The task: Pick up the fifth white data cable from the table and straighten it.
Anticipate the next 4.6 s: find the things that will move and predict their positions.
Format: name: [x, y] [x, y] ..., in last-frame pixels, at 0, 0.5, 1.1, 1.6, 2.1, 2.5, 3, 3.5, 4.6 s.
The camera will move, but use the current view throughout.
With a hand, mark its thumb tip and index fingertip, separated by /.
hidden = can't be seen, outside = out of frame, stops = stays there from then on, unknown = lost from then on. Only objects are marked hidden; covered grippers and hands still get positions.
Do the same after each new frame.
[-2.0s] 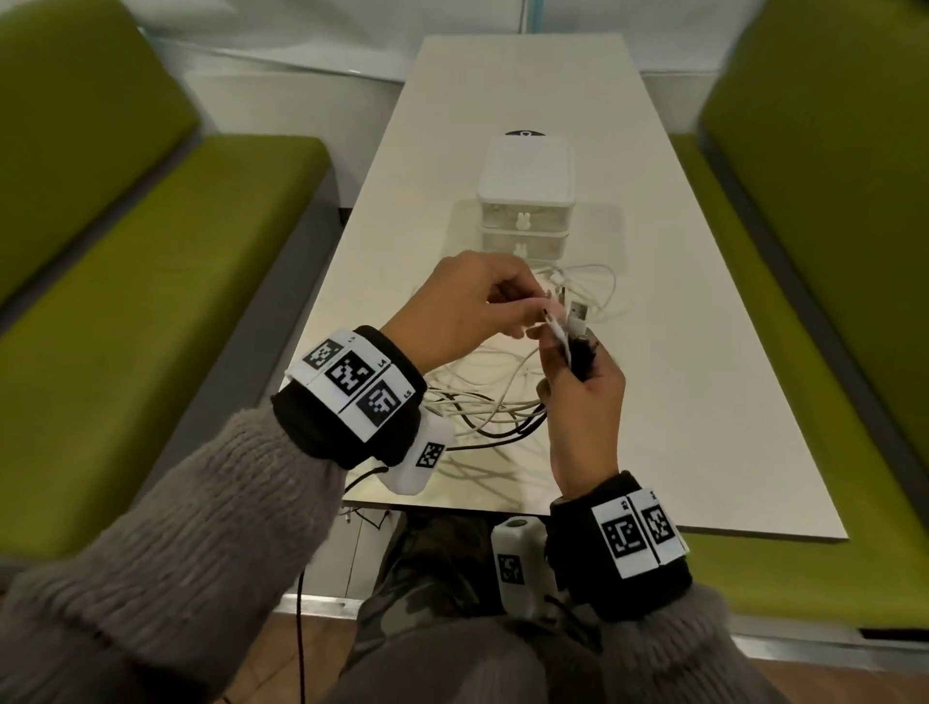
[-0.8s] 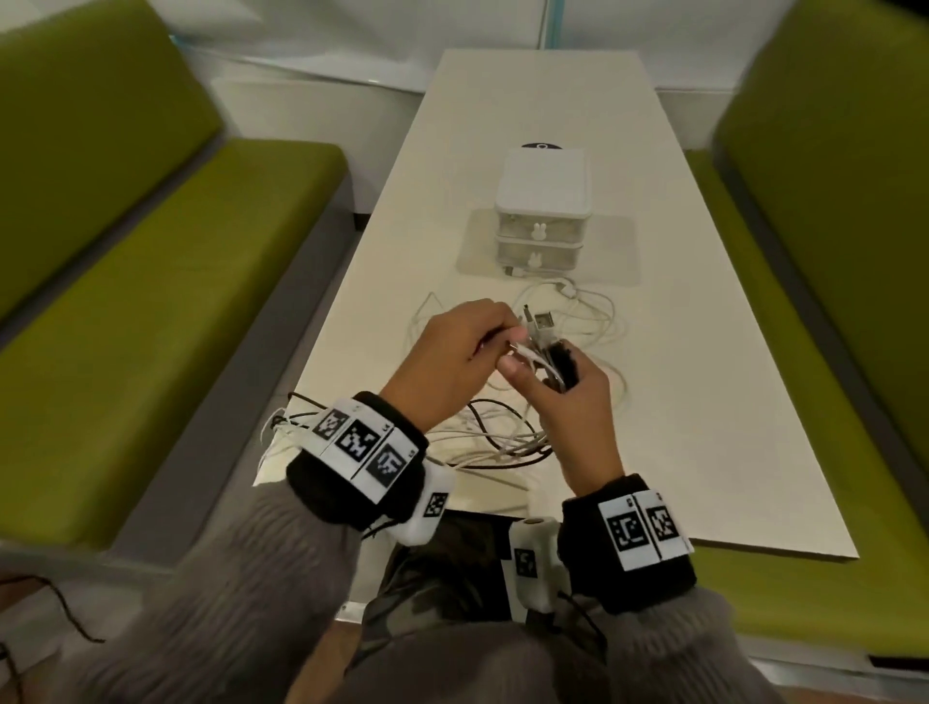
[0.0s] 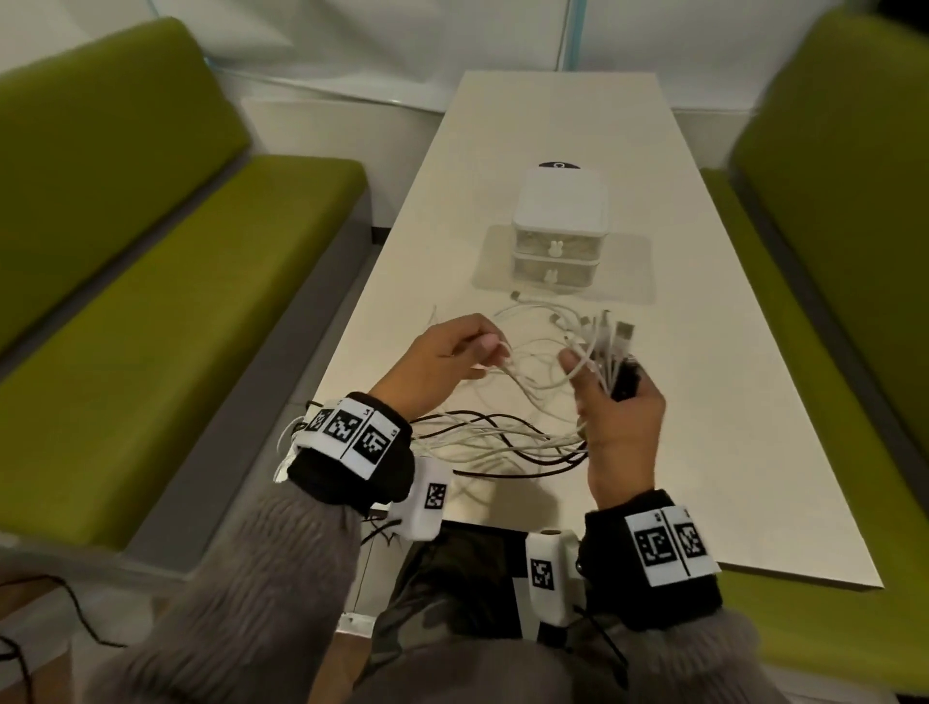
bundle of black and white data cables: [569, 447] [560, 451] [608, 435] [620, 426] [604, 432] [617, 432] [582, 452] [571, 448] [569, 373]
white data cable: [534, 383] [550, 407] [572, 350] [658, 225] [610, 358] [542, 308] [307, 391] hidden hidden
left hand: [492, 337]/[505, 351] [531, 368]/[535, 370] [492, 345]/[498, 351] [630, 179]/[648, 176] [609, 355]/[614, 344] [494, 285]/[465, 298] [192, 369]/[185, 395] [236, 343]/[197, 333] [564, 365]/[572, 368]
right hand: [566, 352]/[583, 344] [525, 366]/[530, 371] [664, 361]/[649, 359] [669, 332]/[669, 342] [619, 345]/[623, 359] [674, 343]/[670, 346] [603, 349]/[609, 377] [597, 354]/[624, 356] [580, 369]/[551, 351]

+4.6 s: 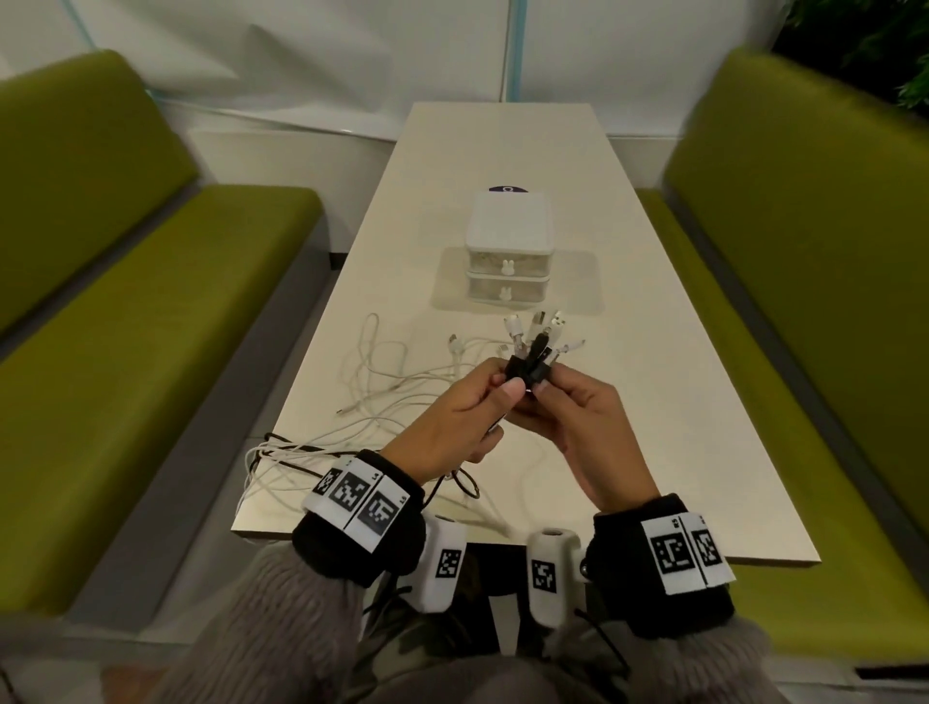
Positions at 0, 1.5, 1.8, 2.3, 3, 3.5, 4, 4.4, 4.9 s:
bundle of black and white data cables: [523, 385] [463, 416] [533, 455] [517, 458] [540, 452] [543, 453] [545, 447] [556, 428] [558, 438]
white data cable: [443, 370] [443, 370] [443, 370] [443, 370] [558, 334] [560, 315] [572, 168] [577, 288] [543, 339]
left hand: [517, 377]/[526, 380] [623, 382]/[565, 382] [575, 416]/[558, 374] [480, 334]/[481, 337] [511, 367]/[501, 361] [522, 342]/[509, 347] [540, 11]/[568, 19] [574, 389]/[586, 389] [455, 370]/[447, 396]
right hand: [532, 380]/[504, 365] [489, 408]/[517, 400] [561, 380]/[555, 420] [594, 394]/[588, 438] [609, 392]/[578, 420] [606, 391]/[579, 421] [633, 389]/[586, 387] [587, 370]/[568, 366] [659, 375]/[633, 399]

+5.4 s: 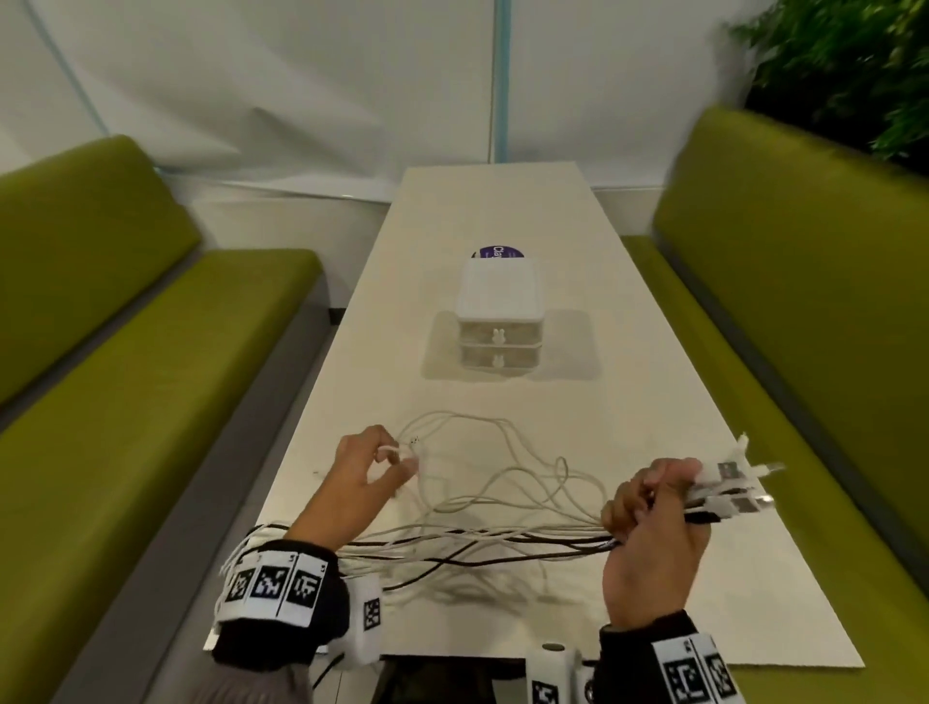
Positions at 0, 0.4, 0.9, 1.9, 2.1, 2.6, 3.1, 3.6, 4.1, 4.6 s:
bundle of black and white data cables: [573, 543] [525, 545] [568, 544] [548, 547] [539, 568] [572, 546] [571, 549] [519, 560] [522, 561] [542, 551]
white data cable: [486, 486] [483, 445] [502, 487] [527, 463] [523, 507] [502, 481] [291, 490] [374, 586] [422, 473] [296, 551]
left hand: [427, 455]/[396, 464] [535, 478]/[540, 507] [428, 477]/[410, 496] [516, 427]/[522, 457] [543, 462]/[538, 476] [422, 451]/[405, 474] [69, 459]/[76, 491] [324, 469]/[317, 445] [398, 461]/[386, 499] [174, 459]/[175, 499]
right hand: [702, 450]/[656, 490] [507, 466]/[512, 450] [684, 453]/[654, 482] [566, 443]/[572, 465] [565, 455]/[557, 496] [680, 453]/[653, 466] [693, 443]/[648, 463] [587, 447]/[544, 469] [571, 444]/[548, 469] [661, 443]/[639, 502]

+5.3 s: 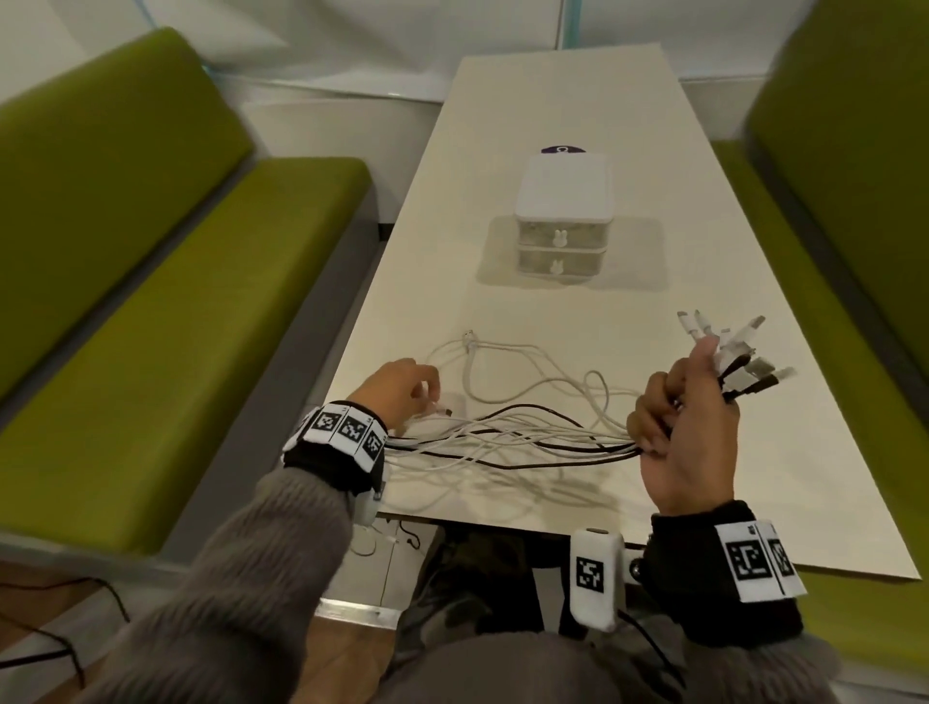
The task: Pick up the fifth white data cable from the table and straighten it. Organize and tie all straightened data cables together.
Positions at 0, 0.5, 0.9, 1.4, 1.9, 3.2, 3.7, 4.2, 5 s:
bundle of black and white data cables: [595, 446] [588, 451] [587, 450] [610, 421] [571, 444] [562, 444] [559, 441] [371, 462] outside
white data cable: [501, 370] [487, 364] [536, 362] [553, 390] [578, 358] hidden hidden hidden hidden
left hand: [428, 406]/[435, 403] [440, 254]/[444, 285] [617, 351]/[596, 358] [487, 383]/[455, 405] [577, 304]/[543, 330] [313, 371]/[276, 347] [584, 460]/[570, 464] [309, 256]/[350, 243] outside
right hand: [712, 339]/[694, 404] [654, 340]/[641, 323] [619, 345]/[629, 381] [735, 345]/[705, 370] [605, 321]/[599, 338] [689, 330]/[673, 392] [583, 337]/[610, 399] [314, 406]/[354, 439] outside

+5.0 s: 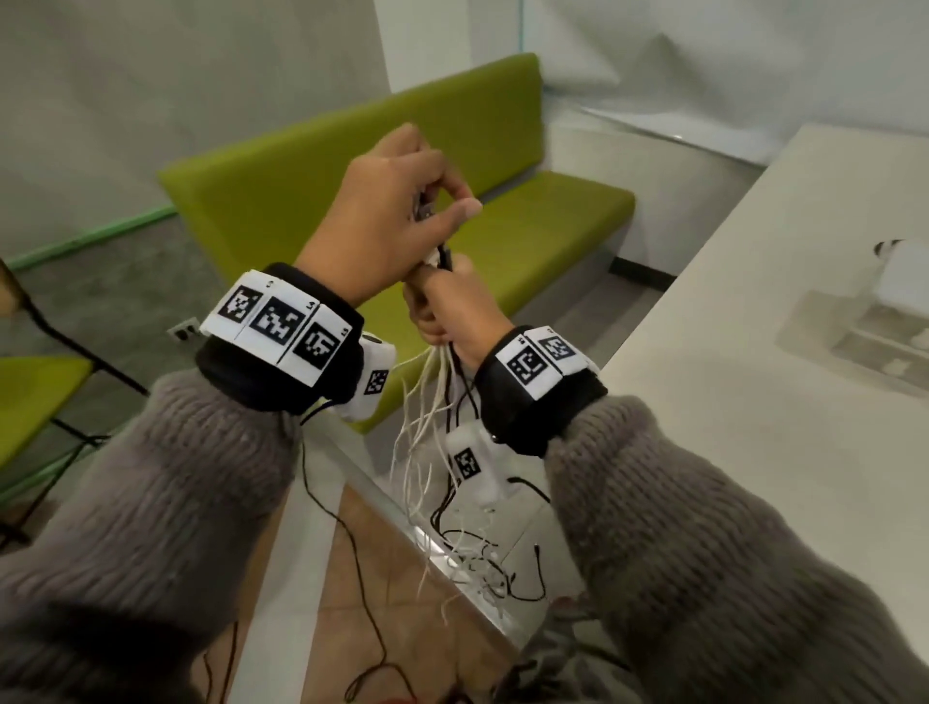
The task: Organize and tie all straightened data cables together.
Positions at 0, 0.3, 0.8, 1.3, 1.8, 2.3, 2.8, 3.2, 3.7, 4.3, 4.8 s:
bundle of black and white data cables: [438, 363] [453, 380] [455, 381] [449, 391] [441, 396] [461, 376] [463, 395] [477, 369] [479, 355] [491, 347] [500, 373]
left hand: [477, 198]/[464, 193] [493, 274]/[461, 242] [479, 246]/[482, 247] [478, 258]/[477, 289] [487, 253]/[492, 280] [394, 192]/[433, 203] [475, 279]/[495, 280] [436, 249]/[443, 233] [498, 358]/[489, 382] [473, 387]/[470, 405] [463, 392]/[446, 401]
right hand: [402, 276]/[426, 286] [429, 301]/[426, 299] [433, 272]/[424, 285] [423, 318]/[414, 310] [396, 334]/[410, 322] [406, 300]/[422, 298] [432, 319]/[429, 313] [432, 285]/[463, 294] [469, 252]/[515, 285] [519, 200]/[570, 228] [519, 250]/[543, 285]

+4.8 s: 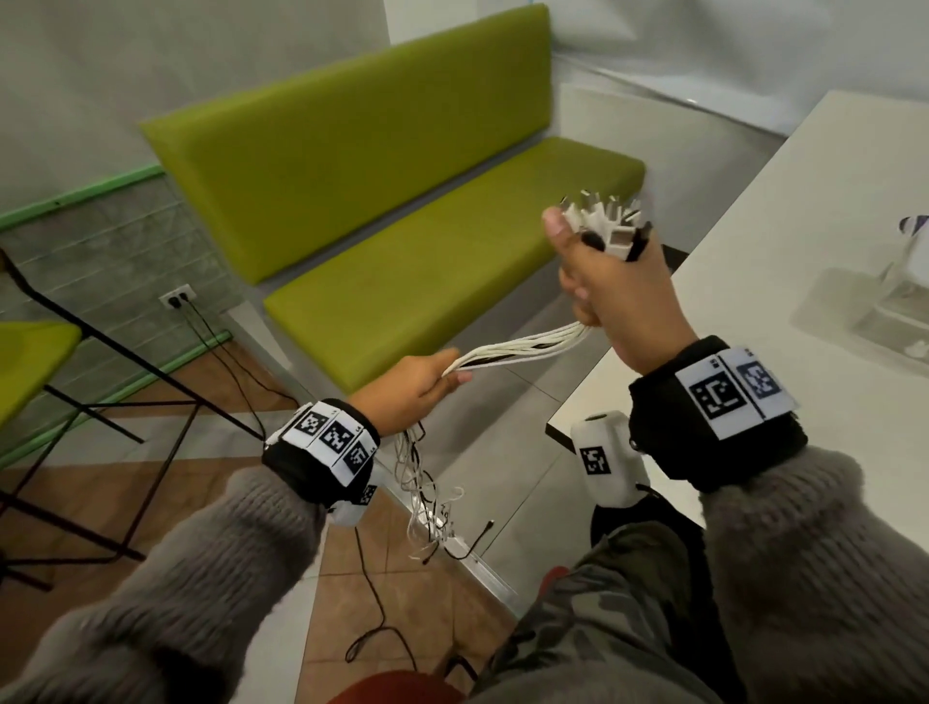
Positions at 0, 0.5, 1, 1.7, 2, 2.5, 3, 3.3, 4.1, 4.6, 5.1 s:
bundle of black and white data cables: [515, 348] [581, 293] [498, 338] [558, 314] [533, 344] [566, 341] [809, 390] outside outside outside [869, 439]
left hand: [473, 367]/[454, 376] [462, 419]/[449, 440] [547, 290]/[548, 278] [477, 473]/[476, 486] [482, 363]/[480, 321] [558, 377]/[542, 399] [780, 370]/[711, 398] outside outside outside [817, 494]/[791, 497]
right hand: [545, 213]/[570, 254] [754, 62]/[825, 81] [503, 153]/[529, 225] [690, 61]/[721, 93] [587, 154]/[602, 230] [669, 160]/[661, 244] outside outside outside outside outside

